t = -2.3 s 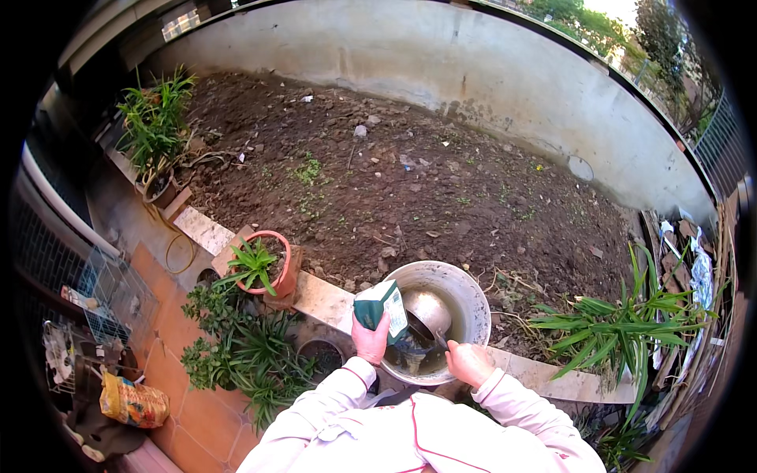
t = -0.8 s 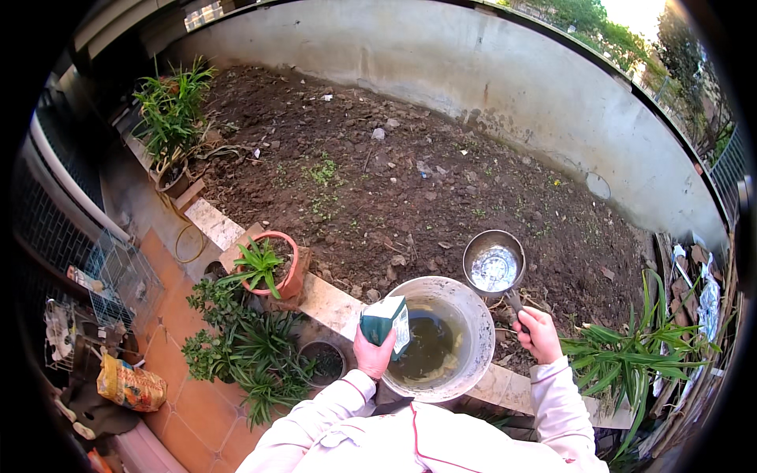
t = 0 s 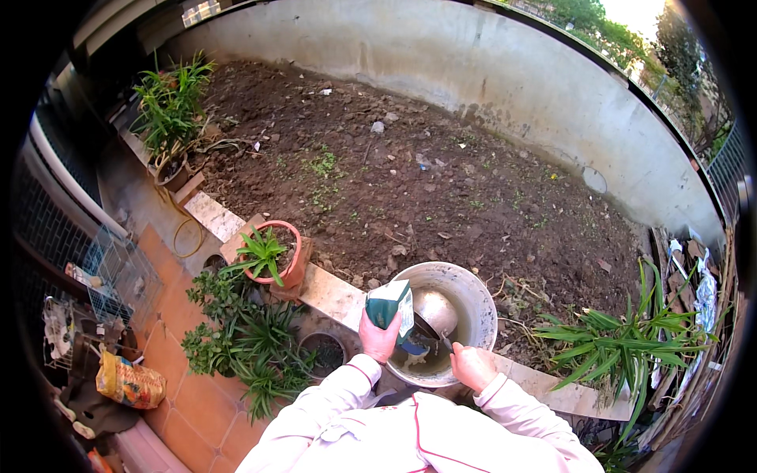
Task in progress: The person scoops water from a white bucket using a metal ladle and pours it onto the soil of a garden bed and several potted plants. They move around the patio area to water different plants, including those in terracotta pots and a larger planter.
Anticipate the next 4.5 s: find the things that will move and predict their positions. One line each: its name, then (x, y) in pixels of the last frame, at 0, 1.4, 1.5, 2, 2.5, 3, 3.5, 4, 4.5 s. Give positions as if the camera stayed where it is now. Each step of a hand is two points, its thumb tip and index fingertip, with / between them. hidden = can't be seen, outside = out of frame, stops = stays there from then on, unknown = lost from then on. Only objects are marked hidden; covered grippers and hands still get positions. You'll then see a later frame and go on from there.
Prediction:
metal saucepan ladle with dark handle: (431, 317) (494, 242) (497, 254) (436, 309) (436, 315) (447, 170) (517, 225) (449, 302) (435, 316)
right hand: (454, 357)/(460, 354) (514, 281)/(511, 285) (524, 305)/(519, 307) (466, 350)/(472, 349) (472, 353)/(472, 349) (484, 203)/(488, 215) (529, 248)/(527, 255) (491, 346)/(488, 342) (462, 356)/(467, 354)

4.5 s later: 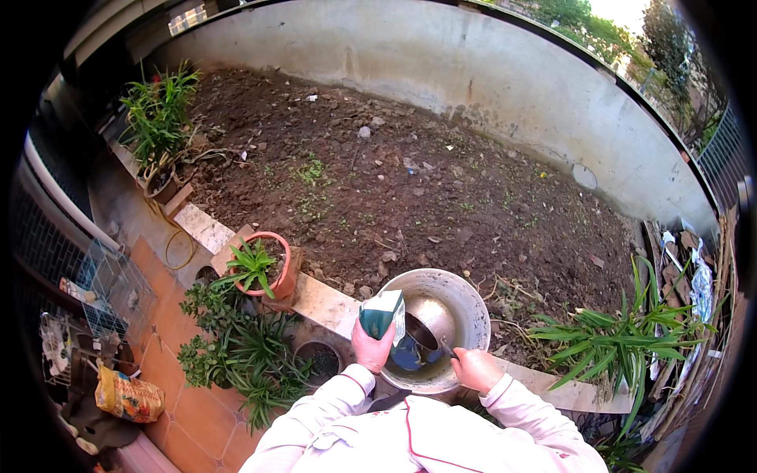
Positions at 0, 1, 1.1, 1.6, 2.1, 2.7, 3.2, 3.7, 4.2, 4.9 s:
metal saucepan ladle with dark handle: (427, 323) (478, 147) (485, 180) (470, 244) (471, 194) (428, 326) (435, 325) (412, 143) (481, 236) (425, 319)
right hand: (456, 362)/(461, 359) (489, 170)/(488, 178) (496, 204)/(495, 212) (492, 264)/(492, 272) (494, 225)/(492, 231) (463, 361)/(468, 359) (473, 362)/(472, 357) (453, 176)/(455, 189) (500, 260)/(497, 266) (459, 358)/(463, 356)

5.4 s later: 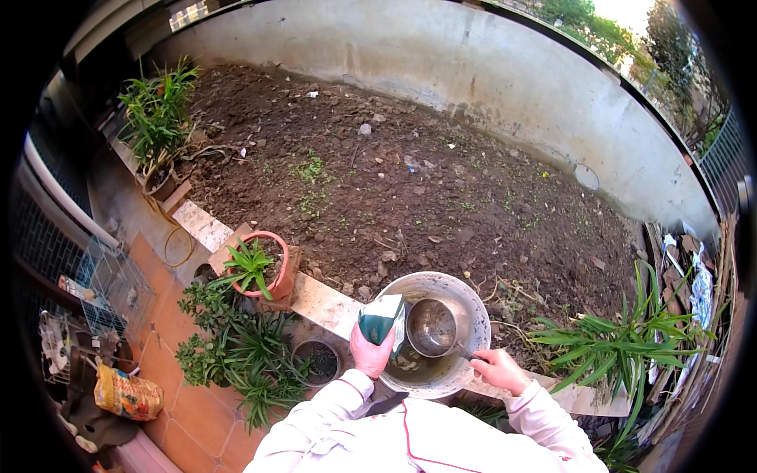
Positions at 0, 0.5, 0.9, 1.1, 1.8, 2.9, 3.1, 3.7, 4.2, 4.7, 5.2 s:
metal saucepan ladle with dark handle: (435, 326) (418, 135) (489, 192) (489, 239) (425, 322) (493, 157) (505, 230) (442, 322) (418, 336) (450, 319) (553, 317)
left hand: (393, 329)/(373, 319) (391, 330)/(371, 320) (393, 331)/(374, 319) (390, 332)/(371, 320) (390, 329)/(371, 319) (390, 332)/(369, 320) (390, 333)/(369, 321) (389, 330)/(368, 317) (387, 328)/(368, 313) (382, 328)/(362, 312) (375, 326)/(359, 312)
right hand: (475, 363)/(471, 363) (459, 169)/(462, 180) (508, 221)/(506, 228) (519, 284)/(512, 285) (451, 363)/(457, 361) (500, 178)/(498, 187) (525, 262)/(522, 267) (485, 362)/(479, 357) (443, 372)/(447, 368) (483, 370)/(479, 369) (544, 340)/(540, 344)

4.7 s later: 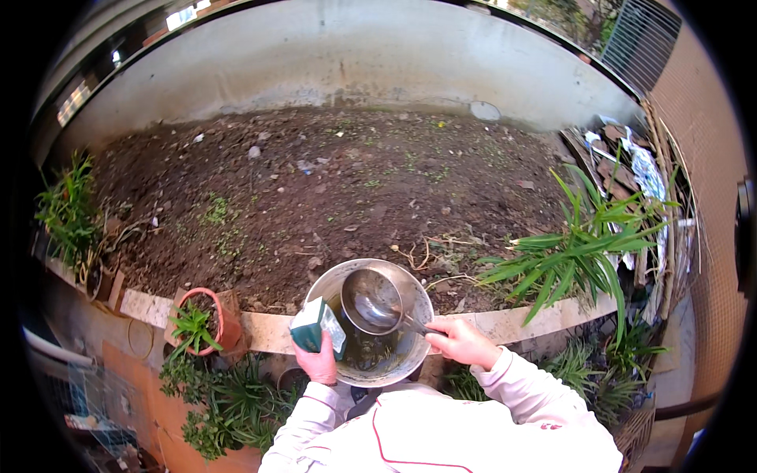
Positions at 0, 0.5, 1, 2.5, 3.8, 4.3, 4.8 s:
metal saucepan ladle with dark handle: (375, 300) (492, 254) (446, 266) (447, 248) (371, 316) (401, 279) (499, 230)
right hand: (430, 336)/(427, 335) (493, 279)/(490, 284) (464, 286)/(462, 290) (470, 277)/(463, 279) (411, 352)/(415, 350) (450, 332)/(445, 328) (498, 246)/(495, 249)

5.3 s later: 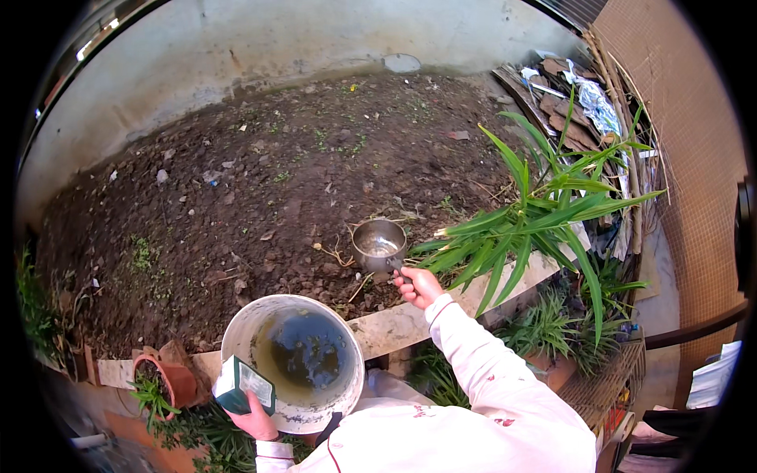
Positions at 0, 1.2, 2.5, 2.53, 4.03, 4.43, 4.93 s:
metal saucepan ladle with dark handle: (380, 245) (308, 333) (306, 352) (305, 352) (212, 131) (272, 211) (248, 229)
left hand: (246, 393)/(226, 388) (245, 382)/(225, 377) (249, 382)/(230, 377) (249, 382)/(230, 377) (262, 381)/(241, 383) stops
right hand: (405, 266)/(400, 271) (368, 371)/(373, 378) (369, 391)/(367, 382) (368, 389)/(365, 382) (228, 149)/(230, 158) (308, 212)/(309, 219) (266, 222)/(272, 229)

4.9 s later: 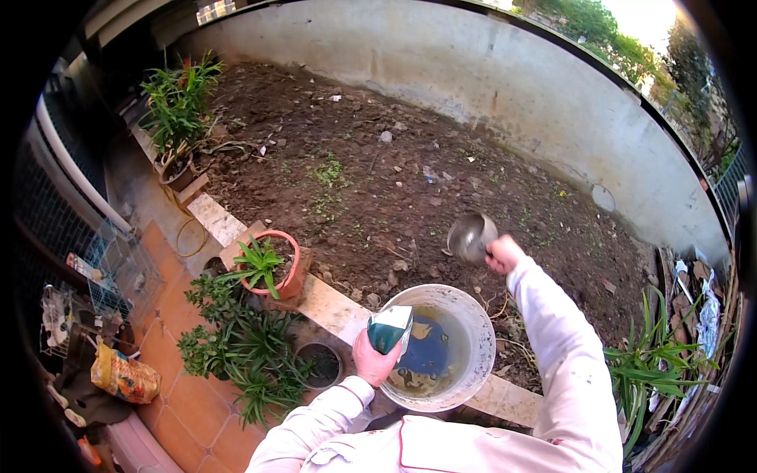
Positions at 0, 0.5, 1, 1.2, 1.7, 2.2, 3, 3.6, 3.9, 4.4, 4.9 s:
metal saucepan ladle with dark handle: (472, 238) (484, 211) (459, 309) (439, 333) (423, 334) (443, 337) (478, 306) (466, 148) (479, 226) (462, 322) (429, 338)
right hand: (488, 245)/(489, 252) (510, 237)/(508, 243) (514, 354)/(503, 351) (480, 376)/(481, 372) (451, 374)/(454, 373) (474, 386)/(479, 382) (522, 359)/(514, 358) (485, 170)/(484, 178) (510, 258)/(507, 264) (514, 363)/(505, 366) (450, 376)/(457, 375)

